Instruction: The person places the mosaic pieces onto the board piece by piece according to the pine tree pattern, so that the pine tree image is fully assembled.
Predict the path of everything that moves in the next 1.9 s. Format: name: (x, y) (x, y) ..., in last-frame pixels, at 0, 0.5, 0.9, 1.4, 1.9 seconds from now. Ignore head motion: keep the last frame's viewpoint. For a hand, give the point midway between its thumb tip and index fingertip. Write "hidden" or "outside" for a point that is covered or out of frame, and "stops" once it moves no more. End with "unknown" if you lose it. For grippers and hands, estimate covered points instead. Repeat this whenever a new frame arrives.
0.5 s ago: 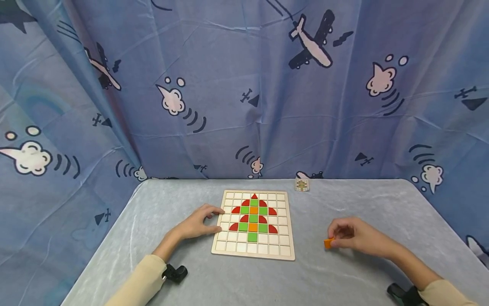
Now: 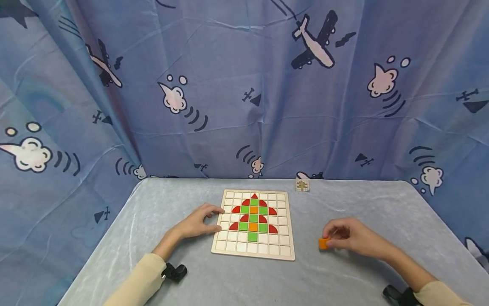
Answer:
orange square mosaic tile: (323, 243) (307, 241) (288, 243) (270, 243) (254, 245)
right hand: (332, 241) (317, 239) (297, 240) (278, 241) (263, 244)

